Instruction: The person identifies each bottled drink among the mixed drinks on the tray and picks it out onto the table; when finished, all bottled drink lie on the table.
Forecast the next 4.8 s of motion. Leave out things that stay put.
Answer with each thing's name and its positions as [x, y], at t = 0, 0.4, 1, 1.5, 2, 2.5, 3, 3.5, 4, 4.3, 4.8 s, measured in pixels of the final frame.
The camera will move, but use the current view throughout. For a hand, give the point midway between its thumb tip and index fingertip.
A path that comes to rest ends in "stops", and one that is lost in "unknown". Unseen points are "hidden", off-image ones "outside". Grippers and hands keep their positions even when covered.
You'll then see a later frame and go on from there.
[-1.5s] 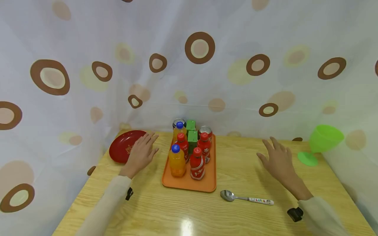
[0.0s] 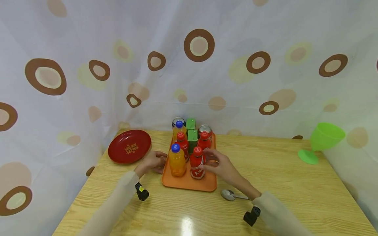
red drink bottle with red cap: [197, 164] [197, 163] [202, 164] [226, 151] [241, 139] [237, 134] [235, 132] stops
right hand: [205, 157] [200, 157] [207, 155] [231, 143] [245, 132] [241, 127] [238, 128] [238, 127] [245, 134] [239, 144] [219, 159]

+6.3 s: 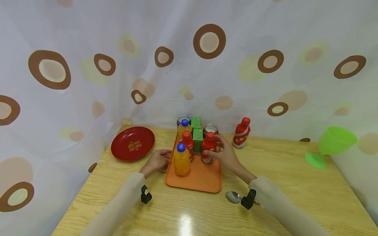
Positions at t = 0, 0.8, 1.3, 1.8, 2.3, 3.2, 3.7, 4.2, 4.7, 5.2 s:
red drink bottle with red cap: [209, 148] [218, 149] [239, 144] [260, 137] [270, 134] [264, 137] stops
right hand: [212, 142] [223, 141] [245, 136] [263, 130] [273, 128] [268, 130] [269, 132] [264, 148] [238, 153] [217, 151]

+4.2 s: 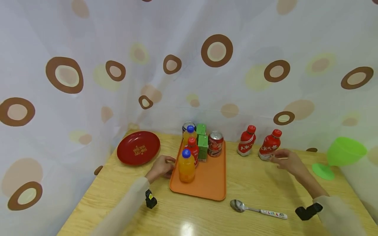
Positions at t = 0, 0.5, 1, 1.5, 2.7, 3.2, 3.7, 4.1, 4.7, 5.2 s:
orange drink bottle with blue cap: [187, 167] [187, 167] [187, 167] [187, 167] [185, 169] [185, 170] [197, 172] [214, 171] [240, 162] [248, 155]
right hand: [270, 157] [243, 161] [222, 158] [200, 156] [189, 159] [190, 164] [202, 159] [223, 156] [247, 149] [254, 146]

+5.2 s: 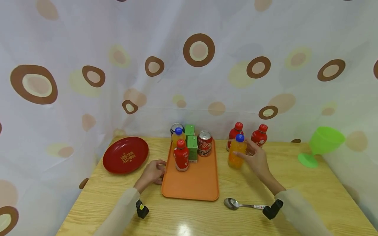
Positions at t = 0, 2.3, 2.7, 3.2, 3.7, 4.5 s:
red drink bottle with red cap: [181, 156] [181, 156] [181, 156] [181, 156] [183, 157] [194, 167]
right hand: [243, 142] [225, 153] [204, 148] [192, 146] [184, 150] [192, 158]

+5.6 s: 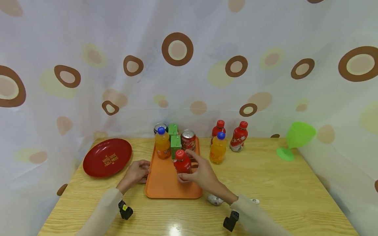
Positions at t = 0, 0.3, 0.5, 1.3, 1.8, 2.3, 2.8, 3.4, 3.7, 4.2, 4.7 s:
red drink bottle with red cap: [183, 167] [198, 164] [206, 160] [243, 145] [245, 147] [240, 149] stops
right hand: [186, 160] [199, 156] [210, 153] [248, 138] [248, 141] [244, 144] [244, 144] [248, 147] [253, 145] [255, 136] [216, 134]

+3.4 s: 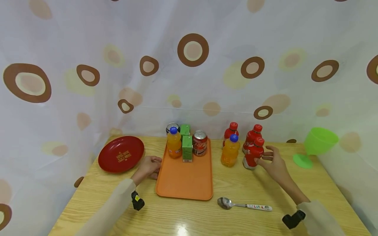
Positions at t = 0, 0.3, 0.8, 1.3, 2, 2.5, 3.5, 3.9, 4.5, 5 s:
orange drink bottle with blue cap: [174, 143] [174, 143] [174, 143] [174, 143] [174, 143] [174, 143] [176, 158] [179, 165] [182, 167] [199, 165]
right hand: [262, 151] [267, 150] [270, 140] [229, 136] [195, 131] [182, 133] [179, 150] [181, 157] [185, 156] [209, 150]

